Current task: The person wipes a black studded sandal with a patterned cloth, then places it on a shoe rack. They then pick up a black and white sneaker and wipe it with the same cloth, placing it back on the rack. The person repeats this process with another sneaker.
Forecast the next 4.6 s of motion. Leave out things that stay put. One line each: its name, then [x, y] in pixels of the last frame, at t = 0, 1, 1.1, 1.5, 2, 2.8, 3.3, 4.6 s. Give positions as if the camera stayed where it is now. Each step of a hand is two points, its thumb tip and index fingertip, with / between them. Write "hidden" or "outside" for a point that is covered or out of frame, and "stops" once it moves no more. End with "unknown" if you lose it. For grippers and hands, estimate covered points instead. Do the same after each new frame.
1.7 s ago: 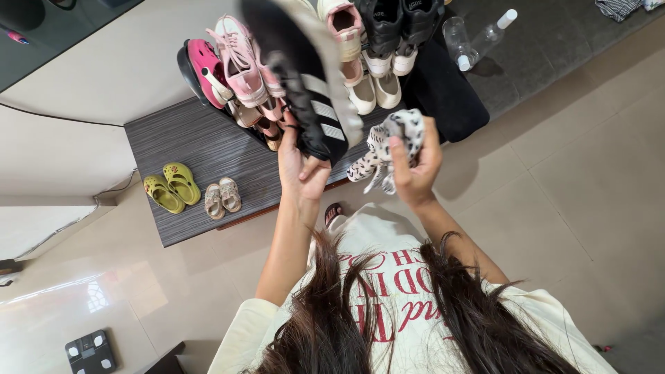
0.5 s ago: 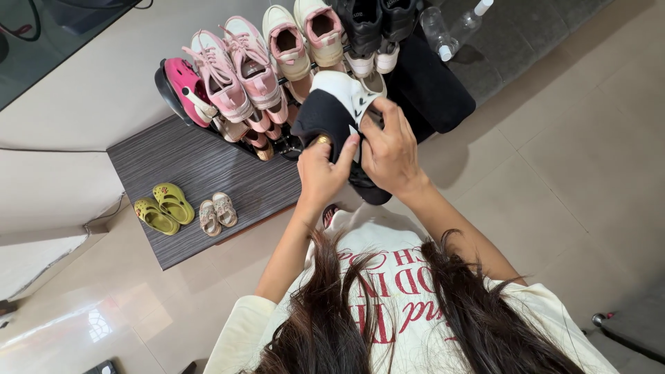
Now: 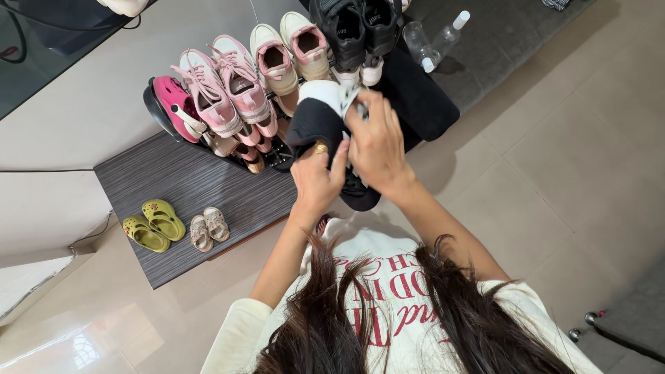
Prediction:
black sneaker with white stripes: [327, 130] [319, 117] [313, 111] [325, 113] [335, 105] [335, 115] [338, 115] [325, 122]
white cloth with black pattern: [351, 99] [354, 94] [351, 91] [365, 96] [369, 157] [370, 147] [376, 120] [378, 178]
left hand: [345, 145]/[329, 163] [337, 134]/[322, 157] [335, 132]/[319, 158] [338, 128]/[323, 151] [336, 133]/[328, 122] [354, 128]/[347, 117] [356, 122]/[350, 117] [378, 145]/[371, 137]
right hand: [357, 127]/[348, 110] [359, 118]/[351, 102] [358, 118]/[348, 101] [374, 118]/[365, 98] [379, 161]/[365, 145] [367, 153]/[368, 120] [376, 155]/[373, 126] [370, 153]/[387, 107]

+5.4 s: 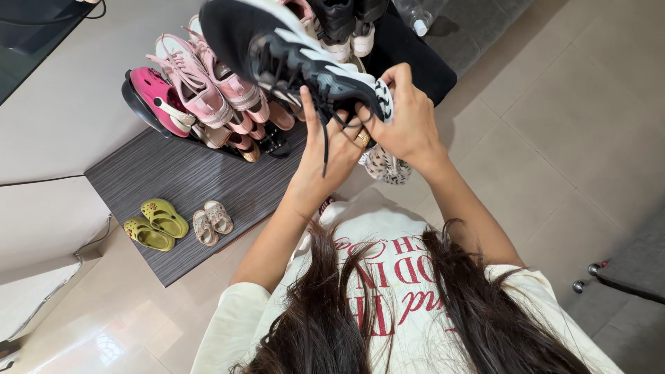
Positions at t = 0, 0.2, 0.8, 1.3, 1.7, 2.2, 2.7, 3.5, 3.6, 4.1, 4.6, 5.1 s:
black sneaker with white stripes: [291, 62] [315, 52] [302, 52] [313, 78] [315, 65] [335, 56] [376, 74] [581, 110] [615, 107] outside outside outside
white cloth with black pattern: [384, 156] [375, 153] [368, 163] [360, 161] [404, 138] [395, 131] [404, 154] [574, 209] [597, 208] outside outside outside
left hand: [352, 136]/[360, 114] [347, 127]/[352, 99] [357, 118]/[352, 112] [333, 108]/[335, 120] [320, 100]/[315, 121] [341, 97]/[339, 103] [366, 91]/[367, 102] [572, 133]/[554, 137] [598, 139]/[566, 145] outside outside outside
right hand: [361, 105]/[385, 83] [367, 92]/[382, 78] [357, 107]/[373, 95] [350, 146]/[360, 128] [455, 107]/[436, 104] [375, 156]/[380, 140] [398, 171]/[398, 156] [559, 218]/[581, 205] [576, 214]/[606, 201] outside outside outside

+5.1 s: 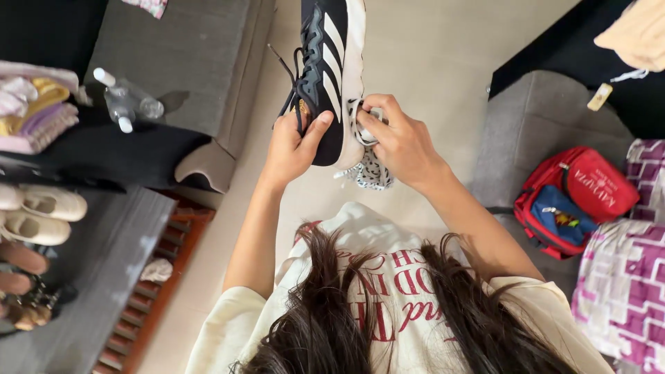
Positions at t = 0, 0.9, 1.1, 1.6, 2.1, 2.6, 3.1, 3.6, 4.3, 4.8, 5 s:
black sneaker with white stripes: [332, 73] [297, 110] [290, 127] [257, 178] [245, 210] [236, 210] [227, 195] [233, 177] [208, 157] [207, 158] [213, 157]
white cloth with black pattern: [369, 156] [367, 175] [362, 181] [334, 201] [323, 218] [304, 213] [315, 205] [283, 158] [302, 211] [275, 208] [277, 219]
left hand: [326, 112]/[308, 129] [299, 146]/[289, 167] [296, 162]/[284, 186] [260, 213]/[257, 208] [253, 245]/[247, 263] [240, 254]/[231, 285] [245, 230]/[239, 253] [260, 206]/[250, 216] [266, 210]/[253, 193] [254, 210]/[227, 202] [241, 210]/[232, 205]
right hand: [375, 137]/[360, 116] [353, 146]/[321, 122] [343, 159]/[316, 141] [308, 181]/[297, 168] [289, 202]/[259, 192] [283, 204]/[278, 187] [273, 172]/[229, 165] [245, 119]/[202, 118] [238, 191]/[229, 165] [238, 195]/[231, 157] [243, 202]/[238, 164]

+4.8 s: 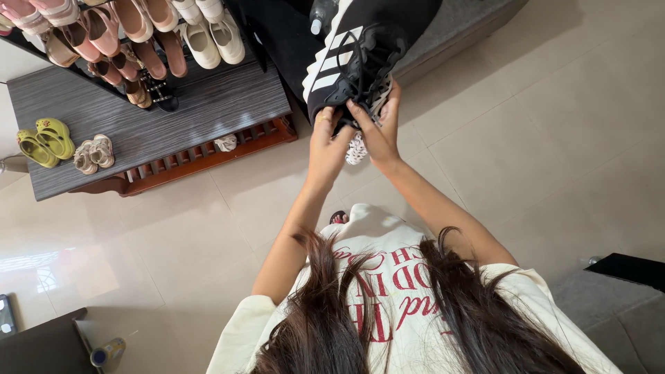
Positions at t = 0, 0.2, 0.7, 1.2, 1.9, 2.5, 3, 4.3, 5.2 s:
black sneaker with white stripes: [366, 54] [370, 59] [348, 75] [321, 87] [306, 78] [302, 74] [300, 65] [301, 68] [293, 70]
white cloth with black pattern: [359, 143] [351, 152] [370, 165] [436, 53] [365, 88] [352, 164] [350, 162] [351, 173] [346, 164]
left hand: [349, 127]/[337, 101] [342, 116]/[340, 106] [323, 108]/[317, 100] [332, 117]/[324, 114] [339, 123]/[327, 118] [334, 136]/[333, 117] [331, 134]/[329, 101] [329, 133]/[333, 104] [322, 121]/[315, 97]
right hand: [352, 104]/[378, 74] [348, 112]/[376, 84] [370, 122]/[375, 119] [393, 82]/[401, 54] [325, 133]/[312, 112] [333, 78]/[322, 39] [333, 62]/[321, 27] [316, 69]/[318, 33] [326, 112]/[336, 59]

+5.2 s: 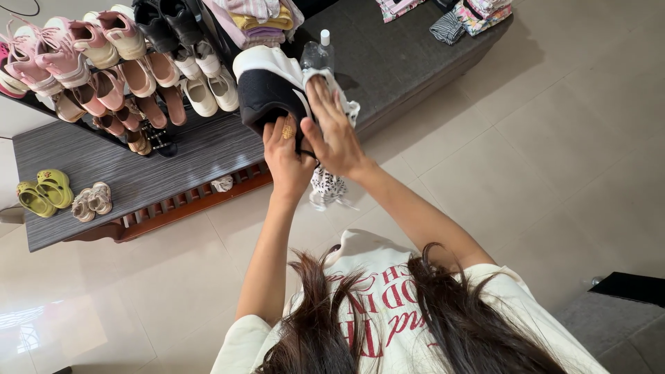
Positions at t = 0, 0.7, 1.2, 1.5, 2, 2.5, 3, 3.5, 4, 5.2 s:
black sneaker with white stripes: [275, 91] [279, 91] [264, 126] [261, 164] [242, 236] [192, 267] [167, 267] [138, 262] [126, 234] [115, 236]
white cloth with black pattern: [328, 171] [331, 131] [325, 119] [319, 146] [274, 209] [212, 222] [208, 272] [201, 242] [183, 259] [169, 239]
left hand: [304, 136]/[296, 114] [292, 114]/[276, 109] [275, 143]/[268, 140] [289, 181]/[280, 174] [234, 265]/[238, 253] [196, 294]/[201, 283] [161, 310]/[168, 300] [135, 306]/[142, 298] [123, 271]/[138, 256] [102, 226]/[88, 213]
right hand: [306, 125]/[313, 81] [305, 170]/[305, 121] [323, 137]/[301, 104] [306, 185]/[272, 159] [276, 233]/[257, 197] [223, 239]/[183, 223] [196, 248]/[176, 221] [173, 234]/[178, 227] [170, 262]/[158, 245] [147, 246]/[140, 231]

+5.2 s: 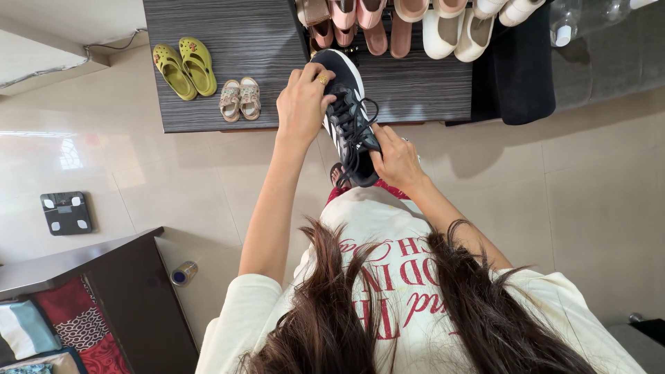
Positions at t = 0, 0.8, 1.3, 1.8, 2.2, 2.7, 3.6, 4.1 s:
black sneaker with white stripes: [346, 119] [352, 113] [347, 104] [348, 97] [344, 88] [351, 88] [337, 92] [361, 107]
white cloth with black pattern: [414, 156] [421, 147] [408, 131] [411, 153] [391, 163] [402, 170] [383, 179] [394, 160]
left hand: [336, 99]/[334, 74] [333, 90]/[331, 62] [281, 74]/[327, 36] [317, 88]/[331, 35] [306, 77]/[314, 19] [305, 75]/[322, 17] [289, 71]/[332, 13] [331, 135]/[347, 66]
right hand: [375, 148]/[373, 124] [374, 143]/[374, 116] [389, 133]/[388, 112] [402, 132]/[394, 123] [397, 130]/[412, 97] [407, 151]/[396, 119] [388, 136]/[378, 145] [397, 103]/[390, 118]

